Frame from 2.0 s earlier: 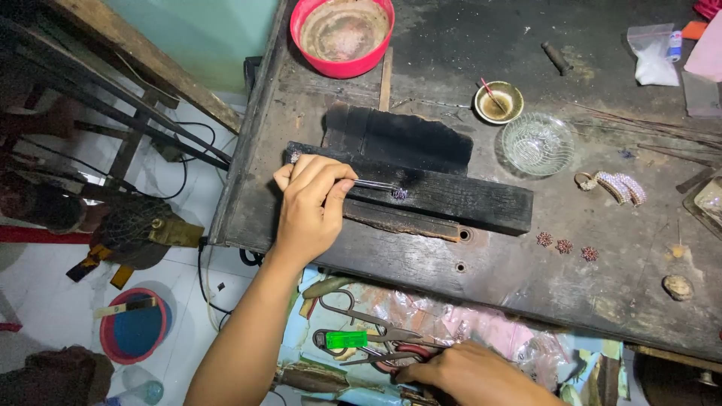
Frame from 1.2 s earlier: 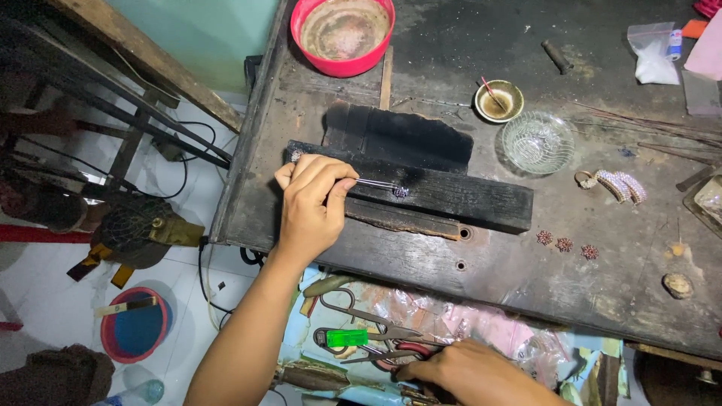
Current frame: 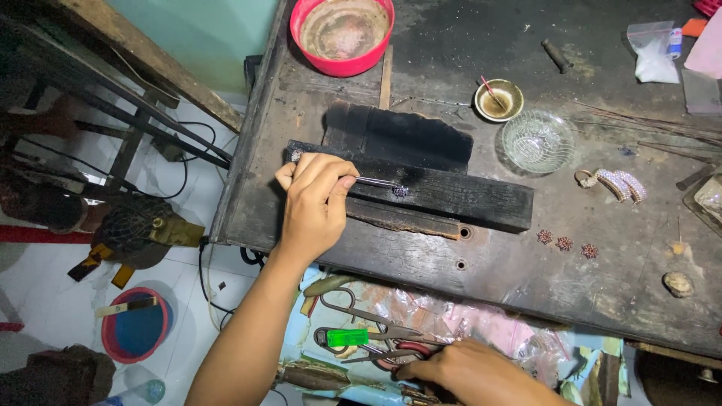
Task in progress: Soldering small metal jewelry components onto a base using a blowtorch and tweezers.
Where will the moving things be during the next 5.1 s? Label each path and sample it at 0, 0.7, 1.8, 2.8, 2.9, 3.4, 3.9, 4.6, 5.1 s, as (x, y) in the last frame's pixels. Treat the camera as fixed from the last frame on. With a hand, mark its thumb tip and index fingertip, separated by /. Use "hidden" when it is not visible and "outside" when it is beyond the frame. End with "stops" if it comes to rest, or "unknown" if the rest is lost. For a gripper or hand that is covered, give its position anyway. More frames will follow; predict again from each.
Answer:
metal tweezers: (362, 179) (362, 180) (361, 181) (359, 218) (360, 215) (359, 252) (392, 284) (406, 280) (406, 282)
ribbed clear glass bowl: (537, 141) (537, 141) (537, 141) (543, 144) (542, 142) (560, 172) (461, 266) stops
left hand: (346, 175)/(356, 182) (345, 177)/(356, 182) (344, 175)/(354, 184) (369, 216)/(358, 214) (366, 217)/(354, 215) (369, 254)/(363, 248) (402, 286)/(398, 280) (417, 283)/(414, 276) (418, 283)/(413, 276)
right hand: (421, 403)/(397, 381) (427, 397)/(396, 378) (423, 403)/(398, 379) (537, 178)/(557, 101) (533, 182)/(549, 99) (533, 219)/(581, 114) (442, 308)/(484, 228) (438, 299)/(480, 231) (440, 302)/(479, 235)

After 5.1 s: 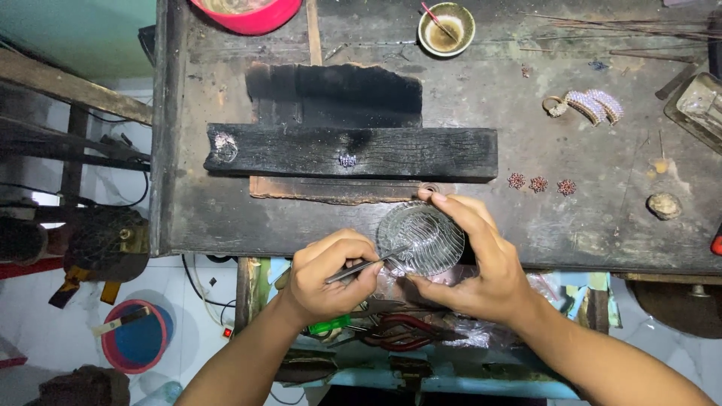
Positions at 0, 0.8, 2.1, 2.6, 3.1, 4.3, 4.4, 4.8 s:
metal tweezers: (365, 265) (367, 264) (275, 190) (289, 177) (294, 183) stops
ribbed clear glass bowl: (421, 240) (420, 241) (515, 84) (499, 77) stops
left hand: (378, 265)/(373, 257) (377, 264)/(374, 257) (278, 187)/(276, 186) (288, 171)/(290, 171) (290, 173)/(294, 174) stops
right hand: (407, 278)/(436, 199) (408, 278)/(437, 200) (492, 134)/outside (482, 123)/(538, 2) (336, 291)/(321, 224) (334, 288)/(315, 226) stops

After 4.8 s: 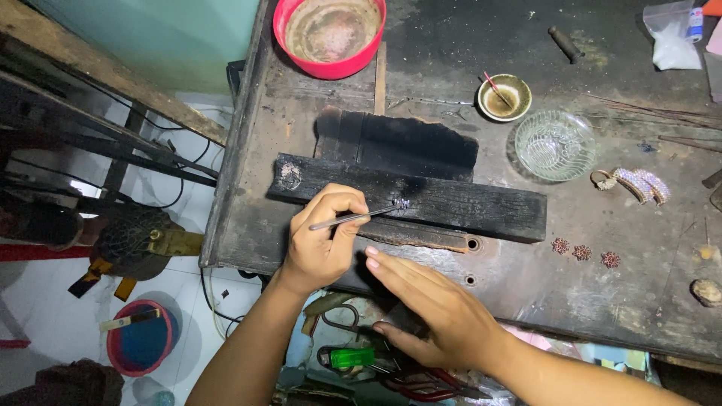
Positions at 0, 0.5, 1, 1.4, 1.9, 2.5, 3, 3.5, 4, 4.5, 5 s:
metal tweezers: (352, 219) (346, 225) (398, 286) (401, 288) (402, 295) stops
light blue tool drawer: (446, 380) (446, 380) (446, 380) (454, 375) (450, 337) stops
green lighter: (351, 358) (351, 358) (351, 358) (351, 358) (351, 358) (351, 358) (351, 358) (351, 358) (351, 297) (324, 336) (387, 303)
bent-neck metal blowtorch: hidden hidden hidden hidden hidden (150, 213) (157, 402) (335, 321) (458, 336) (454, 346) (436, 351)
left hand: (357, 211)/(361, 212) (357, 221)/(356, 219) (394, 288)/(395, 290) (375, 293)/(375, 277) (137, 195)/(130, 188) (160, 203)/(163, 200) outside (300, 388)/(329, 346) (354, 297)/(340, 293) (307, 321)/(298, 297) (375, 273)/(411, 276)
right hand: (378, 328)/(371, 265) (379, 336)/(367, 288) outside/(401, 404) outside (415, 369)/(418, 350) outside outside (351, 378)/(336, 352) (428, 401)/(414, 378) outside/(469, 377) outside/(449, 387)

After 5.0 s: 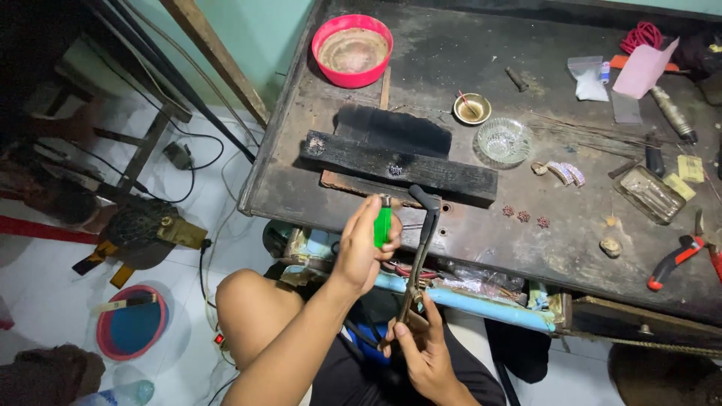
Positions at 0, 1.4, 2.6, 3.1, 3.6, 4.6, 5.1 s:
metal tweezers: (408, 227) (408, 227) (446, 190) (427, 191) stops
green lighter: (382, 223) (326, 248) stops
bent-neck metal blowtorch: (415, 271) (353, 247) (362, 249) stops
left hand: (376, 199)/(400, 207) (346, 281)/(339, 261) (359, 279)/(355, 269) (357, 280)/(354, 269) stops
right hand: (400, 330)/(423, 292) (382, 260)/(383, 220) (455, 199)/(453, 193) (432, 201)/(433, 198) stops

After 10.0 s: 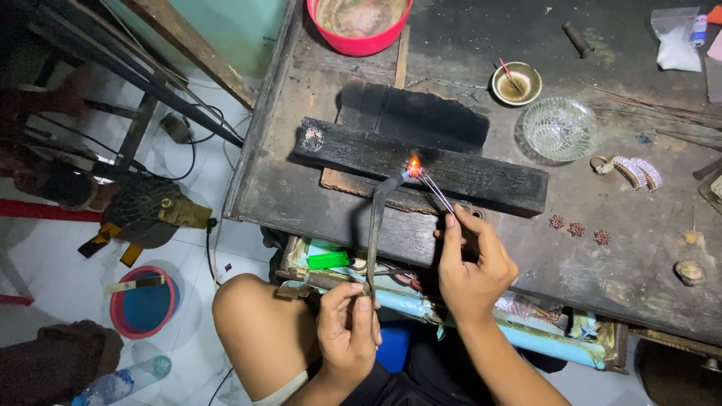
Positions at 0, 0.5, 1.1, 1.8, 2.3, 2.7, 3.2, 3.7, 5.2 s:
bent-neck metal blowtorch: (371, 261) (370, 262) (373, 262) (373, 261) (369, 262) (372, 262) (372, 261) (373, 261) (81, 179)
left hand: (362, 304)/(362, 291) (362, 306)/(360, 292) (365, 304)/(364, 291) (365, 304)/(364, 290) (362, 305)/(360, 292) (364, 305)/(362, 291) (364, 305)/(361, 291) (365, 305)/(364, 290) (102, 202)/(98, 188)

